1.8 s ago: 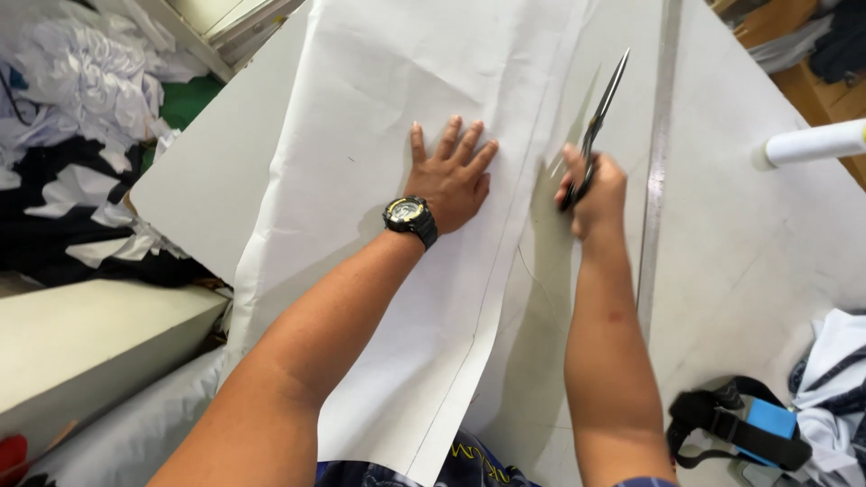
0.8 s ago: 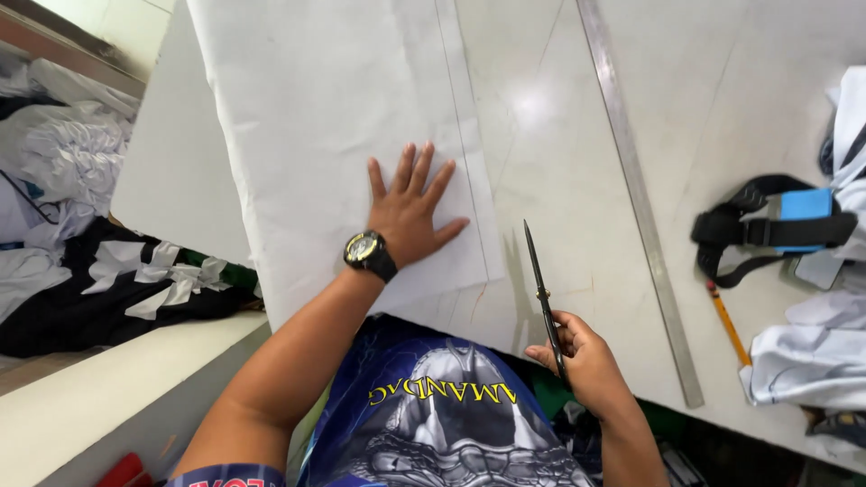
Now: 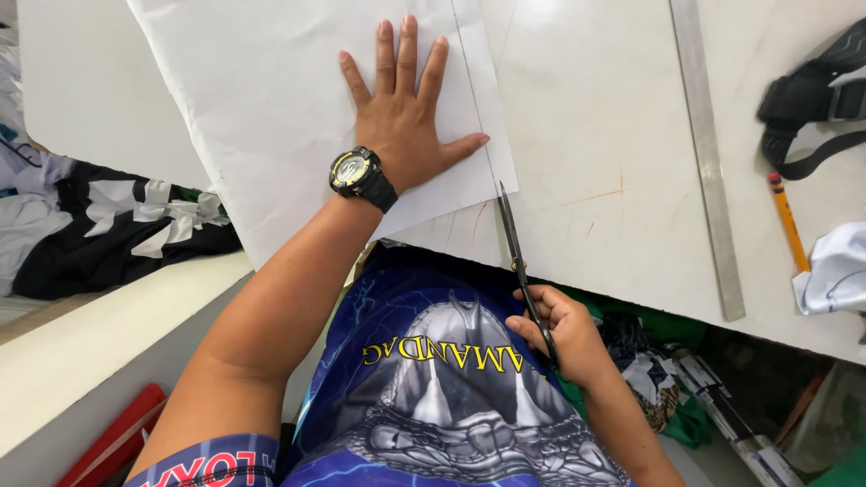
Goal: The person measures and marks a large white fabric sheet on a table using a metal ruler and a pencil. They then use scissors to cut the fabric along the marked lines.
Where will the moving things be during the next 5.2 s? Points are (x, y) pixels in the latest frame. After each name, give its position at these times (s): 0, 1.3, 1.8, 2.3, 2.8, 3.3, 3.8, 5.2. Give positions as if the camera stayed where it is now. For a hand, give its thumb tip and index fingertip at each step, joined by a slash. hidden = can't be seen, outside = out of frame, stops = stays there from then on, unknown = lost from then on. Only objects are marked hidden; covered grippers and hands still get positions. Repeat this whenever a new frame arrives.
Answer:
black-handled scissors: (520, 268) (518, 263) (516, 260) (515, 255) (512, 248) (510, 237) (514, 245) (504, 201)
large white fabric sheet: (318, 88) (318, 88) (318, 88) (313, 110) (314, 112) (319, 121) (319, 125) (327, 130)
left hand: (485, 139)/(443, 39) (489, 139)/(443, 42) (489, 138)/(443, 41) (489, 135)/(443, 41) (477, 118)/(445, 45) (474, 130)/(450, 63) (471, 133)/(451, 68) (471, 157)/(459, 99)
right hand: (510, 320)/(512, 298) (507, 315)/(510, 294) (503, 312)/(508, 290) (501, 306)/(507, 289) (499, 300)/(505, 283) (498, 288)/(504, 274) (504, 298)/(509, 281) (490, 256)/(491, 241)

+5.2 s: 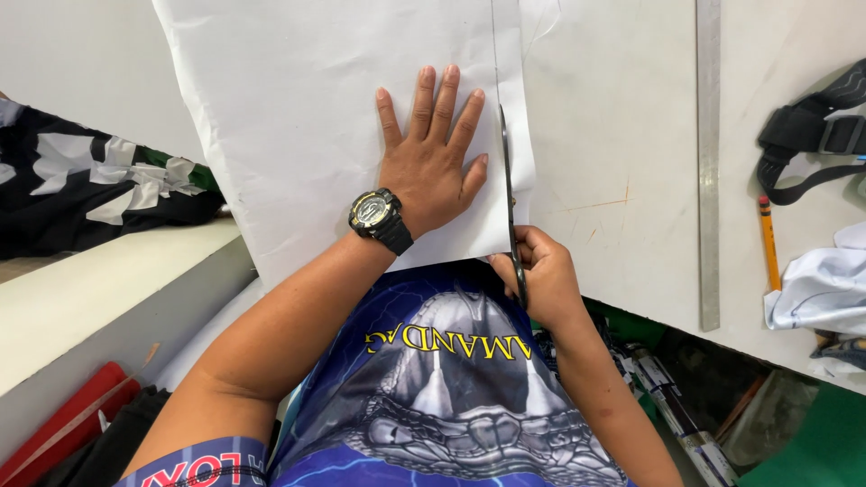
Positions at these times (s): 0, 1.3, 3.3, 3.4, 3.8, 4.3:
black-handled scissors: (511, 203) (513, 210) (502, 121) (502, 107) (501, 100) (497, 76)
large white fabric sheet: (349, 115) (335, 97) (288, 52) stops
left hand: (484, 156)/(480, 94) (458, 69)/(464, 17) unknown
right hand: (493, 257)/(493, 241) (495, 260)/(504, 259) (474, 171)/(482, 164) (473, 159)/(482, 154) (472, 148)/(482, 146) (466, 125)/(480, 132)

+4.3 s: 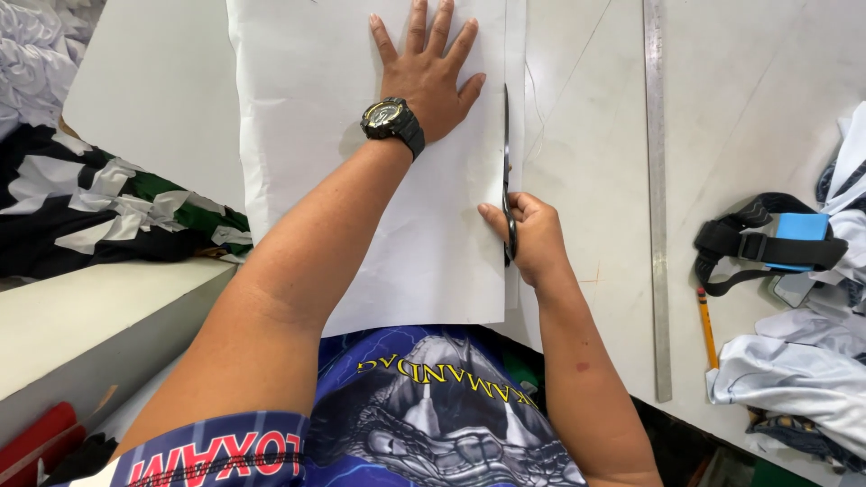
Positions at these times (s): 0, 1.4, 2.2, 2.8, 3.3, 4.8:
black-handled scissors: (507, 172) (507, 108) (507, 71) (511, 38) (511, 27) outside
left hand: (482, 74)/(471, 24) (474, 69)/(471, 22) (475, 67)/(472, 22) (472, 65)/(469, 20) (466, 22)/(461, 9) outside
right hand: (480, 206)/(488, 212) (479, 140)/(487, 150) (478, 97)/(494, 117) (480, 66)/(503, 87) (483, 55)/(516, 80) (477, 19)/(520, 47)

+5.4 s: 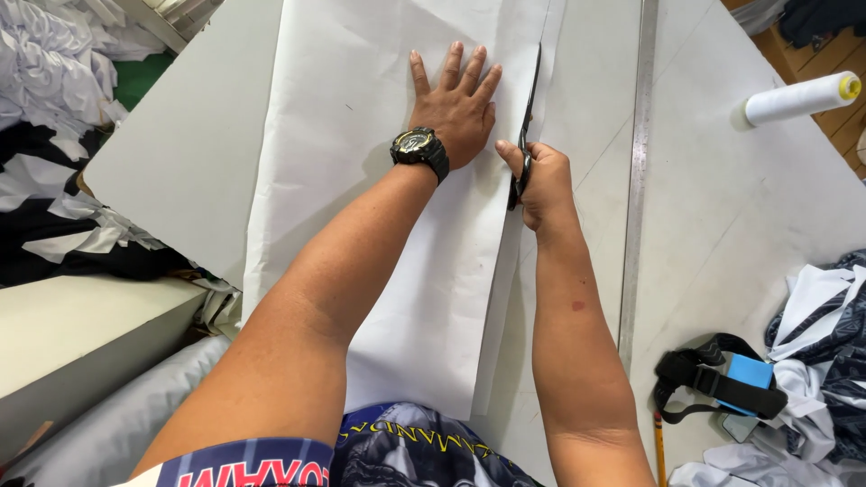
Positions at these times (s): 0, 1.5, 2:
black-handled scissors: (525, 127) (542, 63) (546, 47)
right hand: (497, 142)/(519, 167) (518, 72)/(530, 100) (521, 52)/(537, 79)

